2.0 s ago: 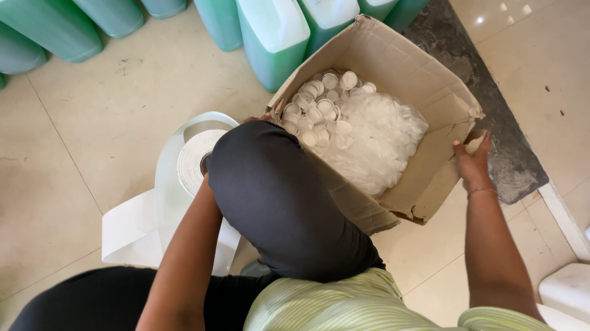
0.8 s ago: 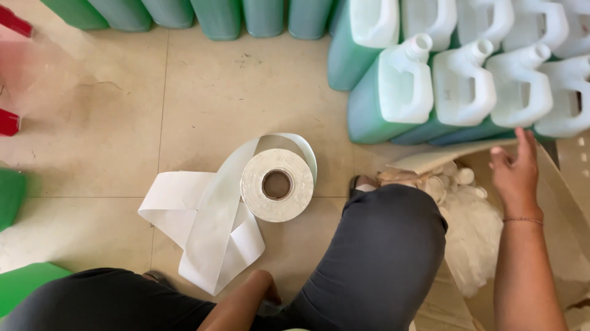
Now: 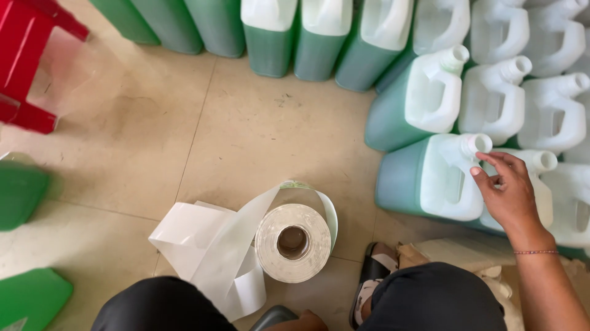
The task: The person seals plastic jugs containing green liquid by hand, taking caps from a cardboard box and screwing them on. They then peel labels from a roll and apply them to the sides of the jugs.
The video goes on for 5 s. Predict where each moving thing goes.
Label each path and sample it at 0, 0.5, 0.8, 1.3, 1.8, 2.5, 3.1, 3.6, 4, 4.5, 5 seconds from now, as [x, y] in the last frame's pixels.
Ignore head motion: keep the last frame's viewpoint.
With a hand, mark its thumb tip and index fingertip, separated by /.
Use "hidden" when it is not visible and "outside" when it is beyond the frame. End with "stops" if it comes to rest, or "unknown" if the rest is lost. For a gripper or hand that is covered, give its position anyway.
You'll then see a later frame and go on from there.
white screw cap: hidden hidden hidden hidden hidden [542, 246] outside [526, 219] [62, 263] outside outside
labelled jug of green liquid: [29, 299] [29, 299] [29, 299] [29, 299] [29, 299] [29, 299] [29, 299] [29, 299] [29, 299] outside outside
left hand: [295, 250]/[292, 247] [299, 251]/[296, 248] [304, 230]/[301, 226] [530, 253]/[525, 250] [434, 249]/[436, 232] [524, 257]/[541, 230] [549, 220]/[544, 216] [512, 213]/[515, 177] [61, 265]/[1, 247] outside outside
right hand: [472, 170]/[478, 155] [470, 161]/[475, 150] [512, 159]/[513, 149] [488, 232]/[493, 224] [458, 235]/[451, 233] [545, 254]/[553, 232] outside outside/[530, 207] [76, 275]/[36, 241] outside outside

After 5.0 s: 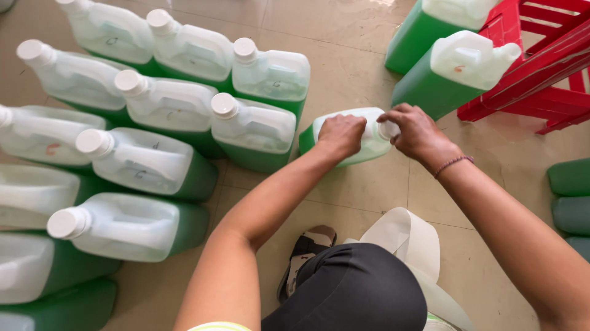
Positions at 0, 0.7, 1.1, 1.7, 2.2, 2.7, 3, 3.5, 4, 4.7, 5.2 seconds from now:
white screw cap: [388, 129] [337, 157] [340, 159] [342, 155] [344, 159] [348, 155] [350, 146] [348, 147] [354, 150] [345, 156] [338, 157]
labelled jug of green liquid: [346, 136] [320, 175] [322, 175] [325, 176] [326, 179] [335, 180] [339, 172] [343, 175] [344, 184] [337, 184] [338, 182]
left hand: [352, 136]/[357, 133] [336, 190]/[320, 183] [336, 191]/[321, 183] [338, 192]/[322, 184] [340, 192]/[324, 184] [365, 189]/[346, 189] [374, 185]/[352, 184] [372, 190]/[359, 184] [372, 146]/[361, 144] [355, 164]/[355, 156] [352, 169]/[350, 149]
right hand: [394, 140]/[380, 121] [328, 162]/[331, 145] [336, 149]/[350, 153] [328, 157]/[349, 147] [331, 161]/[354, 145] [334, 162]/[354, 145] [332, 144]/[361, 135] [339, 136]/[361, 134] [354, 204]/[370, 180] [355, 187]/[369, 170] [372, 167]/[365, 178]

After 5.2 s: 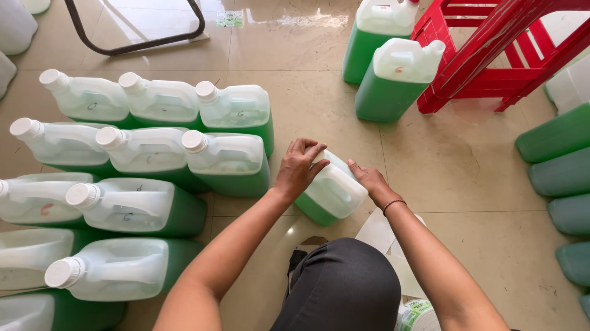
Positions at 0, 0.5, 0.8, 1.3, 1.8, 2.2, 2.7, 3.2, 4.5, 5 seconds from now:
white screw cap: [314, 154] [314, 152] [322, 157] [320, 151] [318, 154] [317, 158] [317, 156] [317, 155] [296, 96] [291, 96]
labelled jug of green liquid: [330, 187] [322, 191] [325, 194] [330, 196] [325, 200] [329, 208] [323, 199] [321, 193] [299, 111] [303, 109]
left hand: [328, 162]/[323, 146] [325, 151]/[328, 143] [322, 164]/[336, 161] [330, 144]/[329, 142] [325, 152]/[334, 147] [330, 157]/[318, 151] [329, 158]/[323, 151] [329, 159]/[325, 153] [308, 114]/[283, 137] [301, 116]/[286, 128]
right hand: [350, 160]/[348, 174] [333, 186]/[336, 173] [337, 187]/[336, 173] [337, 185]/[338, 169] [337, 187]/[336, 172] [338, 189]/[336, 169] [339, 187]/[334, 167] [339, 186]/[335, 169] [329, 108]/[319, 96] [316, 114]/[307, 94]

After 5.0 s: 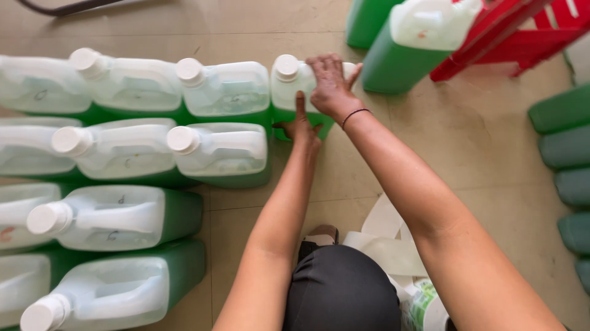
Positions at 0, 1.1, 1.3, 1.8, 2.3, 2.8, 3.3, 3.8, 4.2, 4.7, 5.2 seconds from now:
labelled jug of green liquid: [309, 95] [378, 133] stops
roll of labels with trailing backing strip: [431, 308] [450, 313] [456, 313] [473, 312] [481, 328] outside outside outside outside outside outside
green and white sticker label: hidden hidden hidden hidden [535, 306] [544, 312] [561, 323] [552, 319] [558, 322] [555, 323] [549, 321]
left hand: [301, 94]/[281, 105] [417, 244]/[412, 237] [474, 243]/[471, 233] [556, 278]/[502, 266] [538, 275]/[528, 281] [550, 269]/[551, 284] [574, 279]/[569, 288] [563, 281]/[553, 282] [577, 282]/[568, 289] [579, 284]/[568, 285] [557, 275]/[553, 278]
right hand: [319, 90]/[308, 64] [493, 302]/[499, 275] [498, 307]/[501, 286] [512, 307]/[507, 293] outside/[574, 324] [570, 317]/[584, 303] [578, 314]/outside [576, 312]/outside [582, 316]/outside [583, 313]/outside [585, 315]/outside

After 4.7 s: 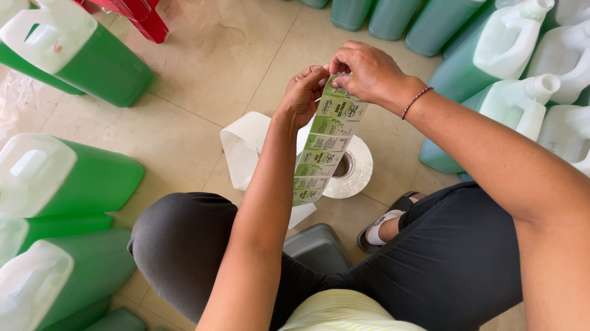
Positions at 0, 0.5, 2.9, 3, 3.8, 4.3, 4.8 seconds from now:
green and white sticker label: [342, 105] [345, 106] hidden hidden [386, 83] [344, 109] [341, 104]
jug of green liquid marked 6: [498, 115] [498, 115] [369, 71] [358, 64] [338, 53] stops
left hand: [323, 67]/[326, 72] [322, 72]/[326, 75] [360, 52]/[366, 34] [348, 45]/[353, 28] [334, 98]/[341, 75] [319, 107]/[316, 107] [318, 107]/[309, 100]

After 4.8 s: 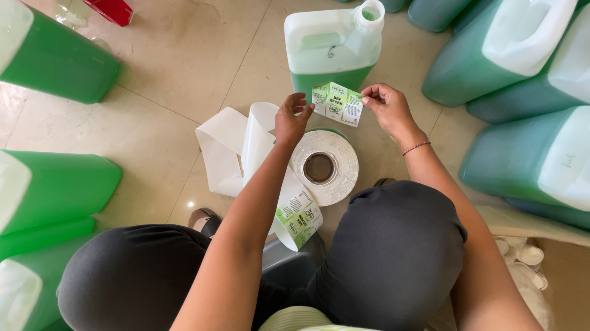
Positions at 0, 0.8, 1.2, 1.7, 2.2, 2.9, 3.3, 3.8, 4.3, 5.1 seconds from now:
green and white sticker label: [337, 103] [339, 116] [337, 110] [334, 101] [335, 100] [341, 91] [344, 89] [335, 90] [333, 91] [341, 90]
left hand: [313, 105]/[303, 96] [317, 101]/[318, 96] [313, 103]/[309, 101] [312, 96]/[307, 96] [313, 88]/[307, 93] [323, 102]/[327, 93] [327, 97]/[338, 91] [337, 102]/[349, 95] [320, 108]/[333, 101] [282, 111]/[285, 112]
right hand: [363, 99]/[363, 96] [365, 116]/[365, 112] [368, 102]/[366, 96] [365, 93]/[363, 86] [366, 91]/[364, 84] [369, 89]/[367, 81] [370, 88]/[367, 80] [371, 87]/[370, 79] [357, 97]/[353, 92] [335, 97]/[328, 96]

